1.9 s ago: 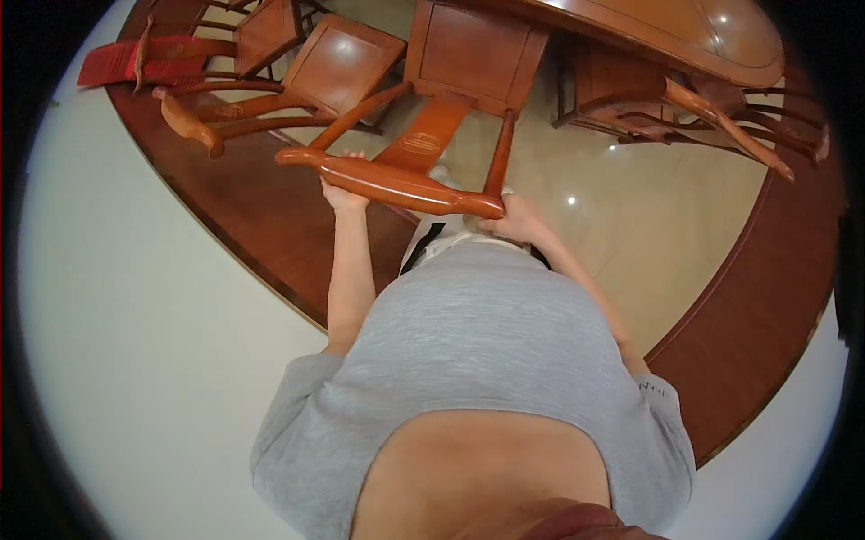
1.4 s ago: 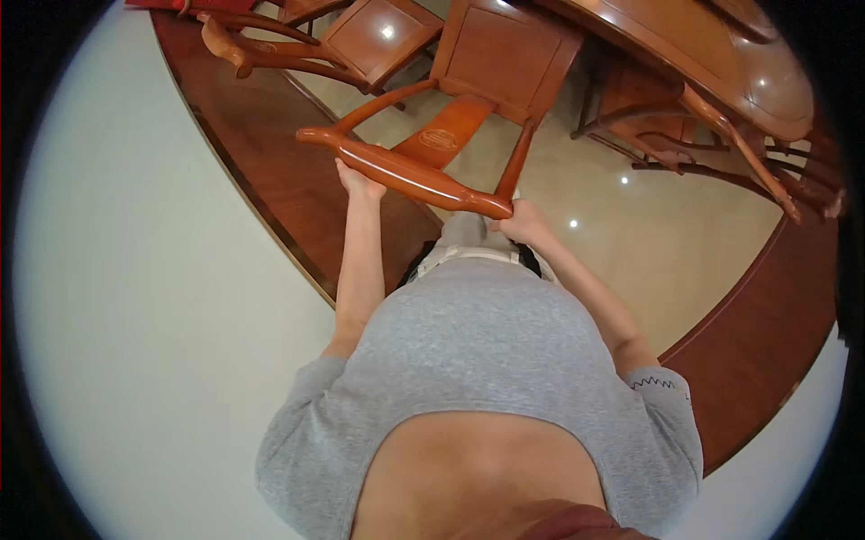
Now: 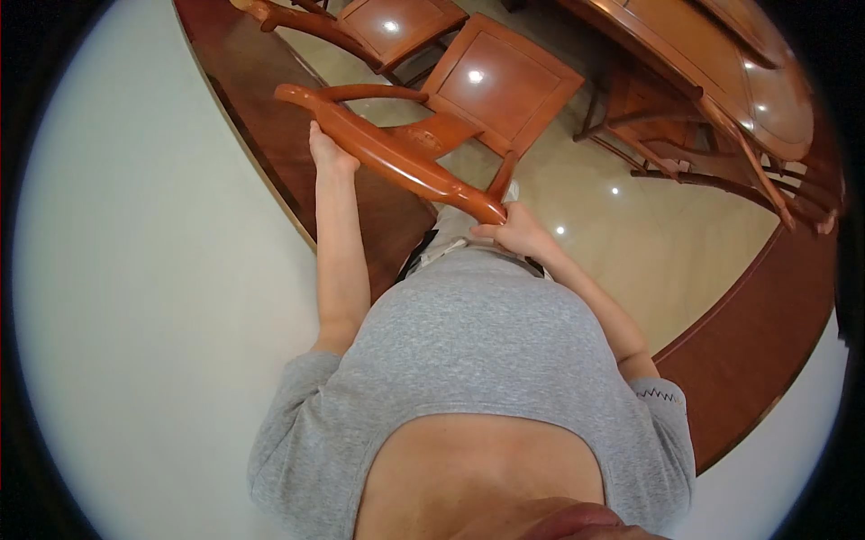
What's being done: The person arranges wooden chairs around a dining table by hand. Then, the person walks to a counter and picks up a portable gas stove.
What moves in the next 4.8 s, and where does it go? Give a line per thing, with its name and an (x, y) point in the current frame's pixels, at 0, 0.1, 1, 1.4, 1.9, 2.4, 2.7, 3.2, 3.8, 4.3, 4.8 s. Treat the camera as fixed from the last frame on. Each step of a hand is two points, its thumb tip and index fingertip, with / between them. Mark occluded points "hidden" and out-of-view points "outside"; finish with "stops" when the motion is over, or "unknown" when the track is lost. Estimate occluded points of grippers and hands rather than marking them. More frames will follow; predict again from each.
wooden dining chair: (453, 124) (449, 124) (453, 122) (454, 122) (481, 90) (484, 80) (491, 85) (475, 84) stops
wooden dining chair: (669, 135) (669, 135) (669, 135) (669, 135) (669, 135) (669, 135) (669, 135) (669, 135) (646, 146) (638, 169) (622, 199)
left hand: (315, 123)/(339, 107) (315, 118)/(339, 104) (326, 101)/(351, 92) (327, 100)/(345, 93) (388, 56)/(385, 57) (395, 52)/(387, 59) (469, 70)/(439, 75) (578, 85)/(542, 67) (659, 110)/(661, 117) (653, 148)/(652, 154) (625, 228)/(627, 230)
right hand: (475, 232)/(485, 221) (476, 226)/(486, 219) (489, 213)/(505, 213) (488, 213)/(502, 211) (517, 174)/(532, 178) (524, 169)/(542, 178) (541, 160)/(557, 169) (721, 183)/(725, 177) (754, 187)/(753, 205) (742, 228)/(738, 247) (706, 300)/(703, 309)

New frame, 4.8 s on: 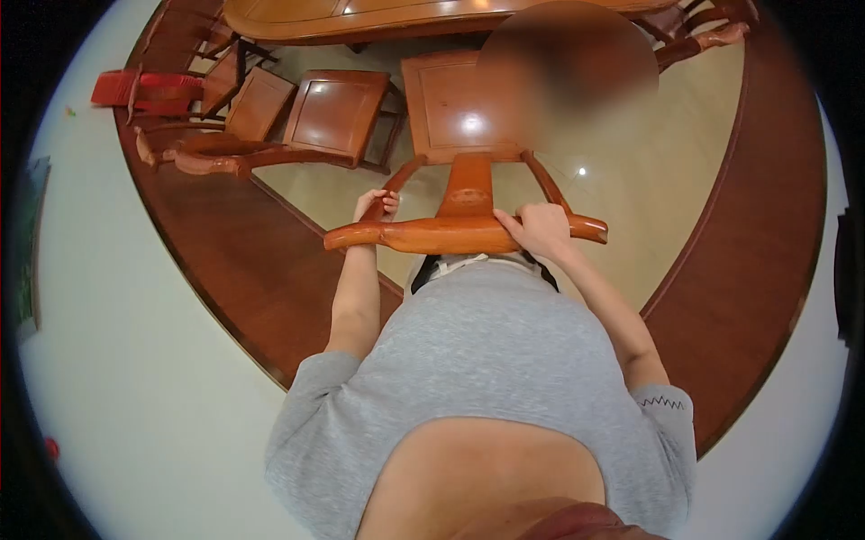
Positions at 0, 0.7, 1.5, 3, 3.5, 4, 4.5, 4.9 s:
wooden dining chair: (468, 162) (465, 178) (464, 133) (461, 159) stops
wooden dining chair: (676, 38) (676, 38) (676, 38) (676, 38) (676, 38) (676, 38) (676, 14) (692, 31)
left hand: (383, 190)/(391, 191) (375, 208)/(385, 212) (364, 154)/(358, 160) outside (744, 28)/(732, 4) unknown
right hand: (497, 214)/(527, 230) (484, 228)/(518, 239) (480, 153)/(502, 160) (677, 1)/outside outside outside (689, 1)/(691, 4) (712, 27)/(714, 34)

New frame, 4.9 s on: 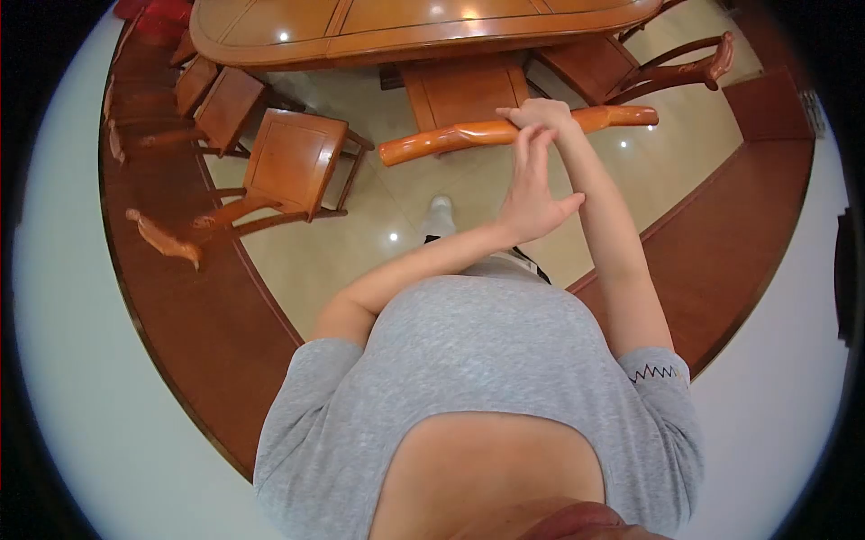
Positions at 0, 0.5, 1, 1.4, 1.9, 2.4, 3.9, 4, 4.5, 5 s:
wooden dining chair: (480, 119) (503, 171) (498, 206) (485, 222) (482, 230) (476, 209) (462, 177) (463, 178) (456, 189) (456, 189)
left hand: (577, 191)/(565, 145) (502, 228)/(486, 219) (454, 290)/(432, 315) (434, 309)/(414, 334) (424, 307)/(411, 331) (408, 257)/(388, 288) (465, 203)/(452, 206) (446, 202)/(436, 207) (424, 206)/(415, 216) (407, 216)/(400, 224)
right hand: (495, 115)/(523, 126) (551, 215)/(576, 214) (542, 276)/(566, 282) (528, 291)/(557, 297) (524, 286)/(557, 294) (516, 238)/(538, 242) (510, 218)/(527, 213) (530, 228)/(542, 221) (613, 237)/(620, 235) (678, 117)/(677, 112)

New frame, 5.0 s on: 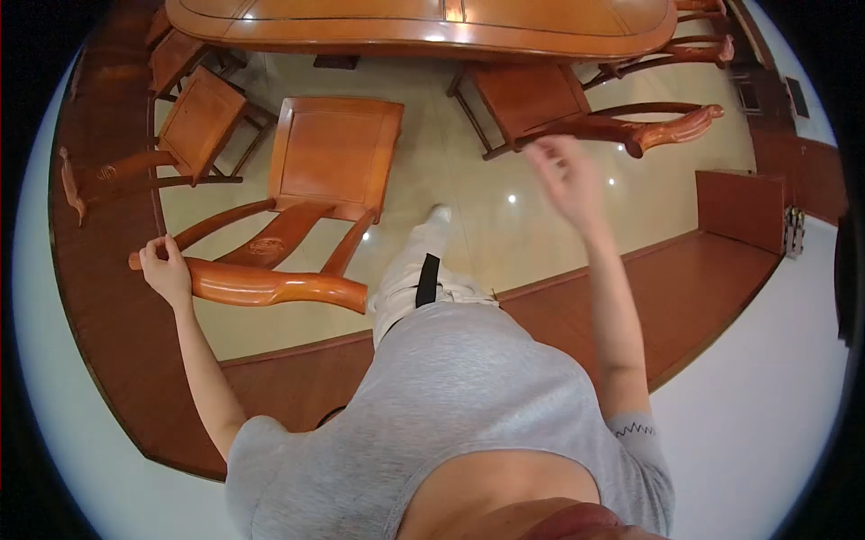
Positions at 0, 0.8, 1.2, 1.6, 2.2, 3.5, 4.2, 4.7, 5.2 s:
wooden dining chair: (568, 119) (568, 119) (572, 101) (570, 123) (583, 168) (589, 203) (586, 186) (586, 186) (593, 181)
left hand: (168, 237)/(166, 243) (507, 141)/(478, 116) (657, 149)/(643, 129) (661, 195)/(654, 180) (653, 299)/(639, 293) (668, 318)/(651, 308) (669, 298)/(647, 278) (672, 287)/(660, 263) (723, 245)/(709, 232)
right hand: (528, 158)/(538, 152) (668, 116)/(668, 118) (684, 112)/(682, 114) (685, 145)/(685, 144) (691, 237)/(692, 238) (712, 252)/(710, 248) (709, 233)/(706, 227) stops

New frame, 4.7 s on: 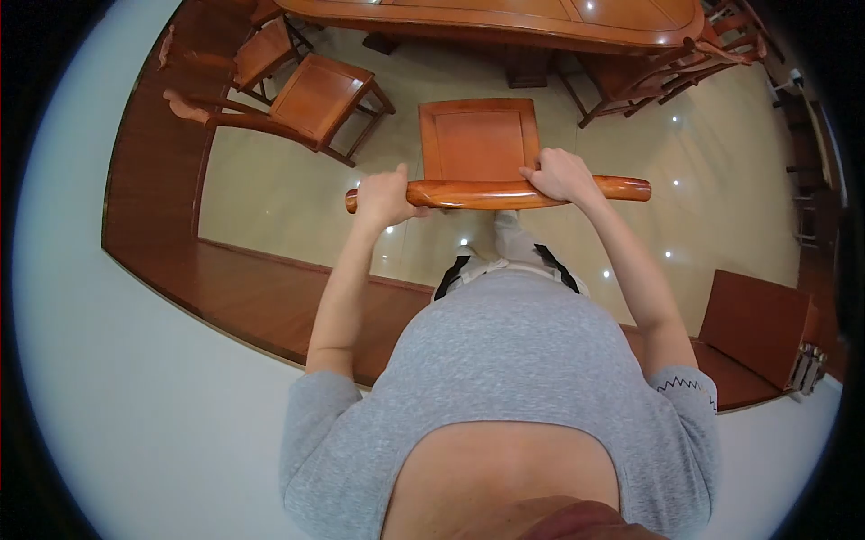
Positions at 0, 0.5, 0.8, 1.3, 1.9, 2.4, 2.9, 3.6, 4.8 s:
wooden dining chair: (484, 169) (483, 161) (479, 190) stops
wooden dining chair: (638, 76) (638, 76) (638, 76) (638, 76) (638, 76) (638, 76) (638, 76) (660, 99) (665, 118)
left hand: (422, 219)/(403, 177) (542, 187)/(515, 165) (544, 146)/(525, 154) (499, 146)/(488, 159) (462, 184)/(435, 206) (485, 180)/(452, 196) (690, 27)/(680, 26) (695, 38)/(691, 44) (724, 105)/(723, 110)
right hand: (524, 171)/(547, 176) (526, 173)/(541, 175) (623, 198)/(626, 180) (656, 218)/(657, 210) (671, 128)/(672, 124) (686, 50)/(686, 48) (703, 39)/(707, 48) (707, 40)/(710, 53) (762, 119)/(758, 112)

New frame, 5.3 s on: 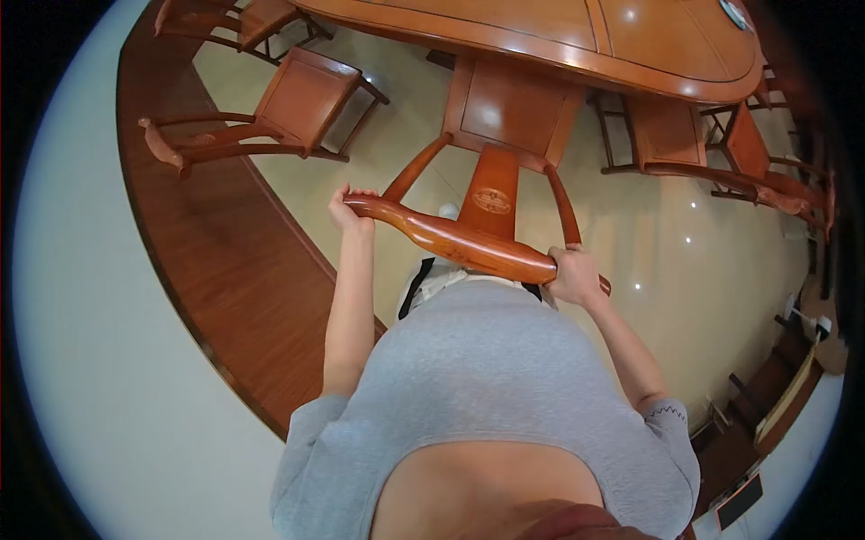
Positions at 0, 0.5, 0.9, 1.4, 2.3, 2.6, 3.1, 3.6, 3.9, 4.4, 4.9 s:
wooden dining chair: (497, 159) (494, 178) (496, 177) (492, 192) (489, 199) (488, 198) (488, 199) (488, 200) (486, 201) (486, 197) (491, 195)
left hand: (344, 185)/(350, 188) (347, 215)/(353, 219) (350, 215)/(355, 217) (349, 214)/(353, 216) (344, 209)/(352, 211) (344, 207)/(354, 211) (342, 209)/(353, 213) (342, 209)/(354, 214) (342, 209)/(354, 216) (345, 210)/(355, 216) (417, 211)/(401, 204)
right hand: (550, 274)/(555, 266) (550, 296)/(552, 285) (546, 295)/(548, 283) (543, 300)/(546, 290) (537, 300)/(543, 283) (539, 297)/(544, 284) stops

